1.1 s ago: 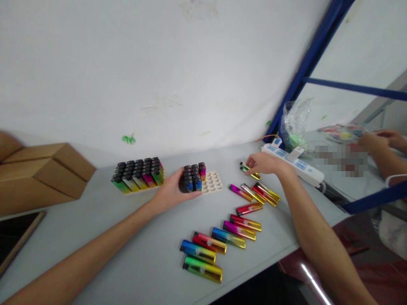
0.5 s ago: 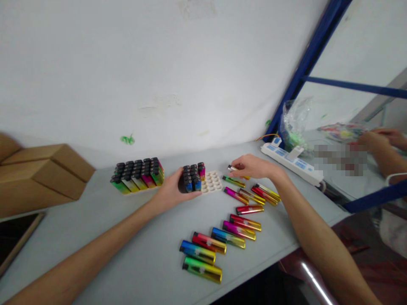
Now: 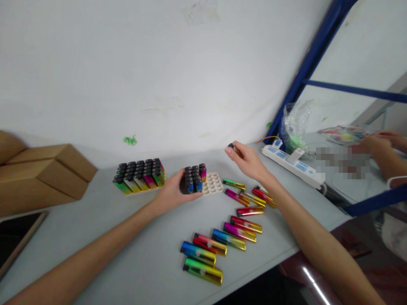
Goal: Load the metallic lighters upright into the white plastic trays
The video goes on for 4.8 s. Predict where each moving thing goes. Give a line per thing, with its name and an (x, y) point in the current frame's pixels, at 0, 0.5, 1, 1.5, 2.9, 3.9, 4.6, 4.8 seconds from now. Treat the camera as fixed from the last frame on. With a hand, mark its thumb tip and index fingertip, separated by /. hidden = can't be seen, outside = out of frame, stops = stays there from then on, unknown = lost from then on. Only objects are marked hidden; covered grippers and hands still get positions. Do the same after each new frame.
silver and gold lighter: (234, 149) (215, 173) (218, 170) (213, 167) (207, 177) stops
green and gold lighter: (234, 184) hidden hidden hidden hidden (233, 184) (224, 160) (223, 166)
right hand: (224, 150)/(234, 159) (210, 164)/(218, 180) (213, 163)/(221, 177) (209, 161)/(201, 162) (206, 179)/(207, 173) (234, 189)/(236, 183) (213, 163)/(217, 169) (207, 165)/(222, 176)

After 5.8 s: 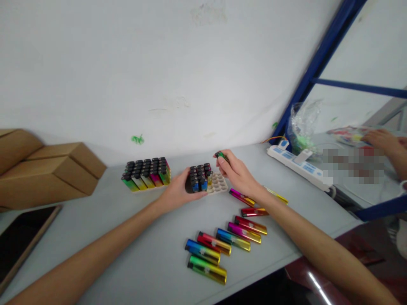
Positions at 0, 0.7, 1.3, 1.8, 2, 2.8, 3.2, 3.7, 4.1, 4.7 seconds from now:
green and gold lighter: (223, 158) (212, 181) stops
magenta and gold lighter: (242, 198) (242, 198) (242, 198) (242, 198) (240, 198) (218, 175) (224, 175) (227, 172) (222, 159) (217, 169)
right hand: (219, 160)/(215, 160) (214, 183)/(213, 177) (210, 185)/(214, 176) (236, 183)/(240, 181) (235, 200)/(241, 194) (219, 179)/(215, 176) (210, 178)/(224, 184) (211, 173)/(226, 182) (218, 162)/(213, 157) (215, 170)/(212, 168)

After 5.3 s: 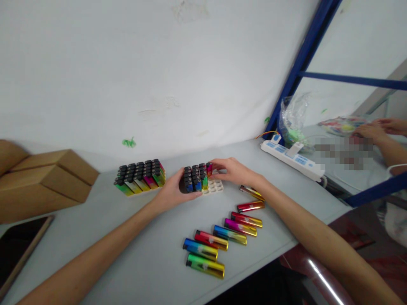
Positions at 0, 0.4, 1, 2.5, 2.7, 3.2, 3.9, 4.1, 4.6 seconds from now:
silver and gold lighter: (252, 193) (252, 193) (227, 167) (221, 162) (216, 155) (215, 175) (205, 180) stops
right hand: (212, 177)/(207, 170) (240, 187)/(242, 179) (224, 174)/(223, 170) (209, 162)/(221, 169) (213, 157)/(209, 158) (213, 178)/(211, 170) (206, 187)/(213, 176) (206, 188)/(213, 178) (253, 184)/(254, 175)

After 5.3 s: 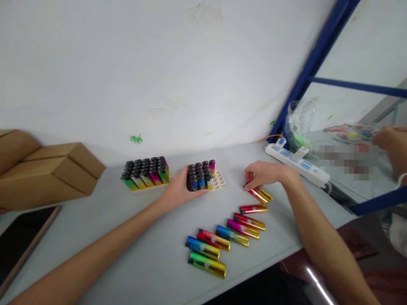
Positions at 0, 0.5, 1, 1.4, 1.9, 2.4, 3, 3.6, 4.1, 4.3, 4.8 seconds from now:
red and gold lighter: (256, 195) (234, 181) (226, 167) (220, 166) (228, 167) (229, 161) (215, 166) (214, 168) stops
silver and gold lighter: (265, 193) (232, 182) (232, 182) (232, 182) (232, 182) (232, 182) (232, 182) (232, 182) (232, 182) (237, 184) (225, 160)
right hand: (246, 189)/(250, 186) (228, 177)/(228, 176) (225, 158)/(220, 172) (216, 168)/(216, 168) (220, 170)/(228, 175) (216, 162)/(222, 167) (215, 170)/(214, 164) (214, 174)/(217, 168) (232, 181)/(234, 173) (234, 188)/(235, 183) (222, 168)/(221, 168)

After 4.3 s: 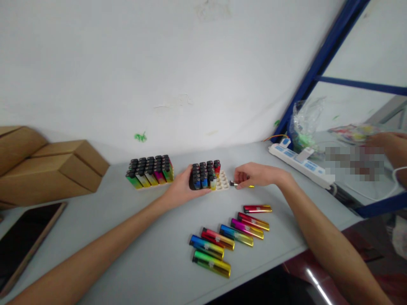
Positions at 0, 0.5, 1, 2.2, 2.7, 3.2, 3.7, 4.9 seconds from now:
silver and gold lighter: (242, 184) (232, 160) (231, 165) (222, 170) (218, 173) stops
red and gold lighter: (258, 208) (258, 208) (258, 208) (258, 208) (258, 208) (258, 208) (250, 193) (230, 165)
right hand: (238, 188)/(238, 183) (227, 167)/(225, 167) (219, 166)/(231, 173) (221, 172)/(222, 166) (219, 178)/(224, 169) (249, 205)/(246, 192) (243, 195)/(242, 191) (218, 165)/(231, 173)

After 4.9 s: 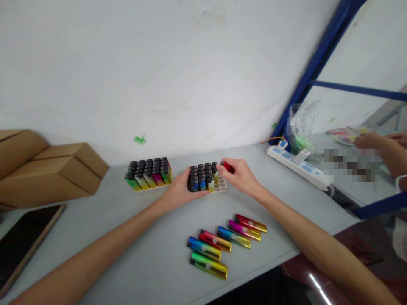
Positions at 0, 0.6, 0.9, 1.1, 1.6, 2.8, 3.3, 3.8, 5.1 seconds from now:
red and gold lighter: (228, 167) (227, 172) (222, 175) (221, 176) (221, 177) (217, 180) stops
red and gold lighter: (251, 223) (251, 223) (251, 223) (251, 223) (251, 223) (251, 223) (234, 207) (227, 181) (227, 171)
right hand: (216, 167)/(228, 175) (225, 175)/(219, 170) (221, 180)/(219, 172) (218, 181)/(218, 173) (219, 181)/(222, 168) (236, 199)/(238, 199) (236, 214)/(237, 206) (227, 191)/(222, 185) (217, 174)/(224, 183)

